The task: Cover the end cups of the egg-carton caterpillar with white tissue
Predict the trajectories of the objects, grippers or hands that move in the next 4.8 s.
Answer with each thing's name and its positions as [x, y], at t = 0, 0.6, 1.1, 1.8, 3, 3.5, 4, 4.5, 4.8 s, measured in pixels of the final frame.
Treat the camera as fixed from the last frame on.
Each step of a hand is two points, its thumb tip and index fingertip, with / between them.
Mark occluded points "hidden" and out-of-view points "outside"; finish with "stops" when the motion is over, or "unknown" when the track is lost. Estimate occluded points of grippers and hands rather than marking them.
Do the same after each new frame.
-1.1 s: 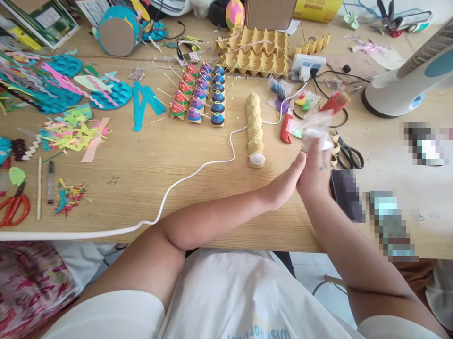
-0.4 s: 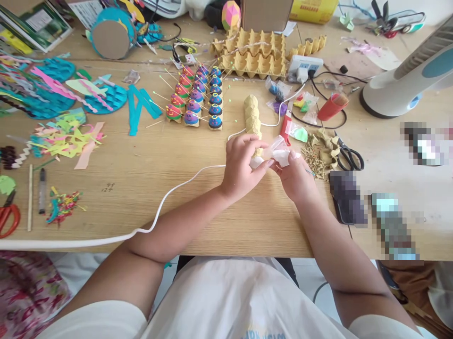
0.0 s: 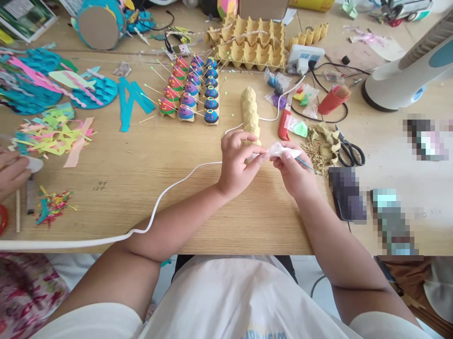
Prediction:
small clear bag of white material: [283, 152] [287, 154] [285, 157] [287, 156] [281, 155] [284, 164] [284, 162] [289, 154] [290, 153]
small white tissue-like piece: hidden hidden hidden hidden hidden hidden hidden [263, 151] [248, 137]
thin blue stick tool: [304, 164] [310, 163] [312, 170] [312, 167] [303, 170] [304, 178] [300, 179] [315, 173] [317, 172]
left hand: [268, 149]/[263, 149] [270, 152]/[272, 149] [265, 147]/[260, 149] [273, 157]/[279, 150] [274, 156]/[274, 148] [279, 166]/[274, 158] [275, 161]/[272, 159] [270, 152]/[266, 148] [253, 140]/[252, 129]
right hand: [284, 147]/[279, 143] [290, 145]/[283, 148] [293, 149]/[285, 150] [287, 149]/[288, 149] [285, 149]/[280, 146] [280, 160]/[281, 158] [285, 154]/[282, 156] [306, 139]/[294, 151] [307, 140]/[297, 149]

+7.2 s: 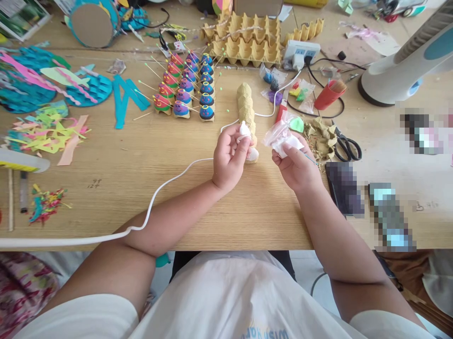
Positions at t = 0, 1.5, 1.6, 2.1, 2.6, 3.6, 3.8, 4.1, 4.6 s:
small clear bag of white material: [282, 140] [270, 162] [269, 164] [283, 153] [279, 146] hidden hidden hidden hidden
small white tissue-like piece: [244, 131] [257, 141] [258, 141] [251, 137] [252, 140] [278, 147] [275, 150] stops
thin blue stick tool: [311, 160] [293, 166] [293, 169] [307, 161] [295, 159] [298, 167] [295, 165] [290, 169] [293, 166]
left hand: [248, 138]/[246, 121] [264, 152]/[257, 129] [265, 153]/[259, 130] [258, 142]/[253, 128] [257, 130]/[250, 141] [253, 124]/[266, 139] [269, 143]/[265, 145] [271, 149]/[269, 151] [272, 152]/[274, 143]
right hand: [285, 138]/[286, 132] [266, 151]/[271, 154] [266, 151]/[271, 156] [287, 134]/[280, 146] [284, 138]/[284, 127] [279, 143]/[279, 139] [274, 146]/[277, 143] [268, 152]/[275, 149] [277, 146]/[275, 148]

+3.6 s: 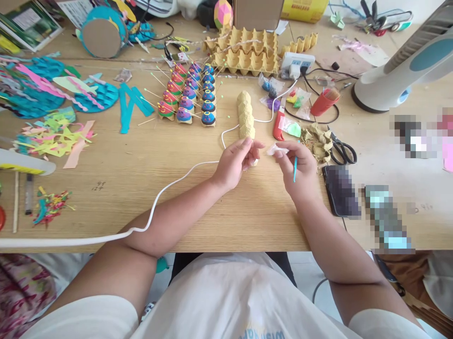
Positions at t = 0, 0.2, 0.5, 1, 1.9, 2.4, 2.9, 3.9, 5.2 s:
small white tissue-like piece: [276, 151] [274, 153] [271, 156] [271, 155] [266, 155] [263, 156] [266, 156] [255, 144] [251, 149]
thin blue stick tool: [295, 169] [293, 168] [288, 171] [290, 168] [290, 173] [291, 168] [291, 169] [282, 156] [275, 160]
left hand: [253, 129]/[265, 143] [268, 146]/[264, 149] [270, 152]/[268, 154] [270, 155]/[272, 147] [270, 157]/[269, 143] [269, 159]/[271, 145] [269, 155]/[269, 149] [260, 141]/[261, 134] [256, 148]/[256, 142]
right hand: [277, 147]/[277, 143] [272, 150]/[275, 147] [267, 155]/[273, 153] [275, 150]/[274, 152] [271, 152]/[272, 155] [273, 151]/[272, 156] [277, 151]/[270, 154] [264, 131]/[261, 149] [257, 143]/[258, 147]

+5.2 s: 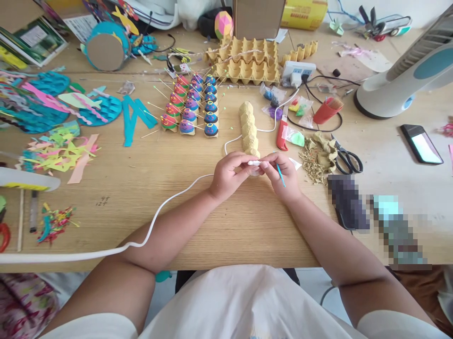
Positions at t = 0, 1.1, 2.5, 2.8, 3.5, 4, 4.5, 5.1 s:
thin blue stick tool: [280, 175] [280, 175] [278, 177] [276, 174] [273, 168] stops
left hand: [260, 162]/[260, 156] [261, 164]/[261, 154] [256, 158]/[256, 152] [255, 156]/[255, 152] [251, 151]/[248, 140] [252, 145]/[251, 141] [253, 147]/[250, 146] [253, 147]/[251, 146]
right hand: [261, 159]/[262, 161] [262, 159]/[263, 161] [265, 157]/[263, 166] [262, 157]/[260, 160] [259, 151]/[259, 155] stops

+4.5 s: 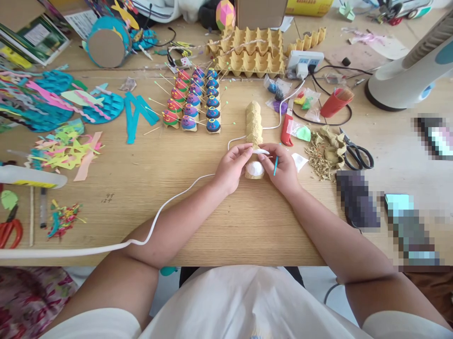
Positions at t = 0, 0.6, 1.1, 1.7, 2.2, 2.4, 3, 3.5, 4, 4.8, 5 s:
thin blue stick tool: [276, 166] [275, 166] [280, 162] [281, 158] [281, 158] [282, 159] [282, 161] [282, 161] [282, 161] [288, 161] [283, 161]
right hand: [260, 151]/[261, 149] [260, 151]/[262, 151] [261, 151]/[265, 148] [266, 146]/[272, 149] [266, 144]/[274, 153] [266, 145]/[274, 154] [268, 146]/[273, 154] [266, 146]/[274, 153] [266, 146]/[274, 153] [273, 141]/[272, 150] [267, 146]/[273, 153]

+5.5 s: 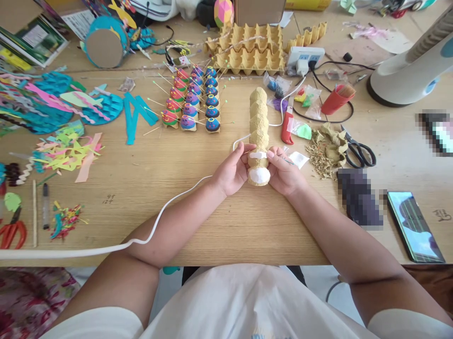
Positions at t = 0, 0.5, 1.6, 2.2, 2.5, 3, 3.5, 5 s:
thin blue stick tool: [288, 162] [288, 163] [279, 162] [278, 162] [277, 162] [279, 162] stops
left hand: [249, 136]/[255, 143] [256, 143]/[255, 145] [263, 152]/[250, 142] [259, 148]/[251, 143] [261, 150]/[250, 147] [261, 149]/[249, 144] [254, 142]/[252, 142] [257, 144]/[250, 145]
right hand: [269, 148]/[274, 152] [269, 149]/[275, 155] [262, 153]/[273, 155] [268, 149]/[273, 153] [260, 155]/[274, 155] [269, 147]/[272, 154] [265, 151]/[274, 153] [266, 151]/[274, 151]

